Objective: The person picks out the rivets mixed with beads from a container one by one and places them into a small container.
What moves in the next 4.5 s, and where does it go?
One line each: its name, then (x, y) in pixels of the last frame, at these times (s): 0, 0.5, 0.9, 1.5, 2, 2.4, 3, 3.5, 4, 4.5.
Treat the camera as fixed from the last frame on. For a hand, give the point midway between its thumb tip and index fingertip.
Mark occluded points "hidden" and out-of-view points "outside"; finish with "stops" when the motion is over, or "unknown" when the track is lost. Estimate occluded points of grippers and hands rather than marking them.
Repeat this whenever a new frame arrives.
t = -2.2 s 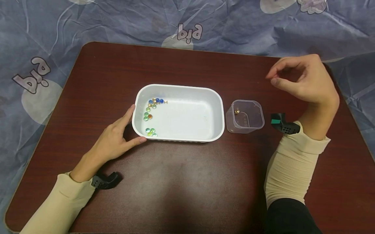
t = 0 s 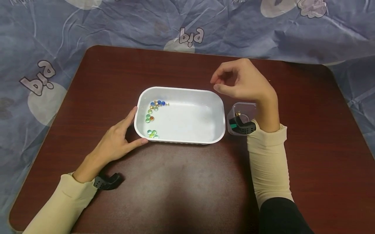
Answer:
right hand: (220, 85) (205, 84) (196, 83) (185, 83) (173, 81) (167, 86) (167, 97) (168, 100) (176, 101) (178, 102)

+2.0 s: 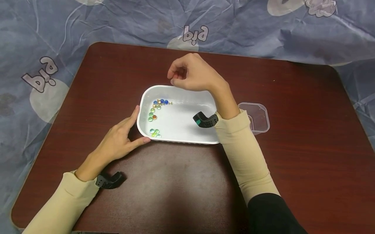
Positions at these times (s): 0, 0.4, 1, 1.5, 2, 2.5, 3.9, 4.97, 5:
right hand: (177, 80) (171, 84) (170, 96) (172, 99) (179, 100) (181, 102) (178, 107) (176, 105) (176, 104)

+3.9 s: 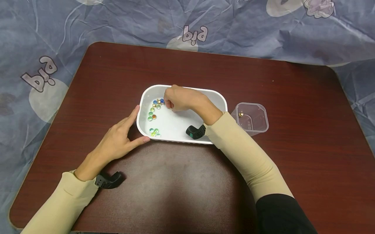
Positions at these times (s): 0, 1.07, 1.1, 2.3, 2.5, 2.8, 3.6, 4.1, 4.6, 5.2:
small gold rivet: hidden hidden hidden (171, 99) (174, 96) (178, 95) (197, 92) (209, 91) (217, 90) (232, 88)
right hand: (178, 107) (176, 104) (175, 104) (178, 98) (178, 97) (182, 95) (202, 93) (213, 92) (223, 91) (238, 90)

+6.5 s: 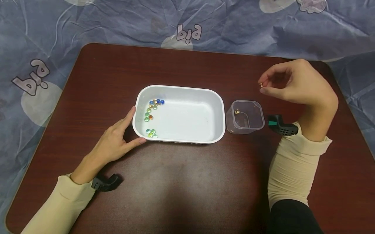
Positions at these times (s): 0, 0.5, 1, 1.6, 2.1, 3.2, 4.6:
right hand: (267, 88) (270, 90) (267, 90) (263, 90) (256, 92) (232, 88) (190, 85)

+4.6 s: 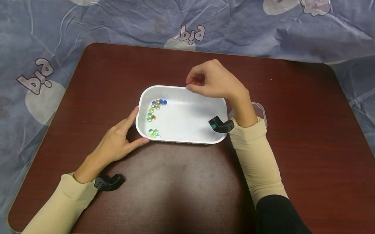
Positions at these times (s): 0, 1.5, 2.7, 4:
right hand: (194, 86) (161, 95) (155, 106) (159, 109)

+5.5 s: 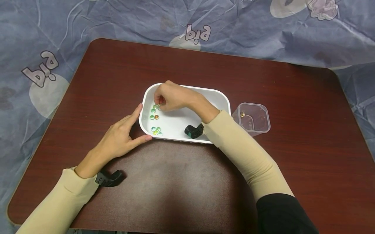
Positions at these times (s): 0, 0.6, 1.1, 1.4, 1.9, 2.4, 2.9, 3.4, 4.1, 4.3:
small gold rivet: hidden (160, 104) (163, 101) (165, 96) (172, 91) (185, 86) (198, 85) (213, 83) (231, 83) (236, 83)
right hand: (164, 105) (168, 102) (170, 100) (170, 97) (177, 92) (189, 87) (204, 86) (219, 84) (237, 84) (241, 85)

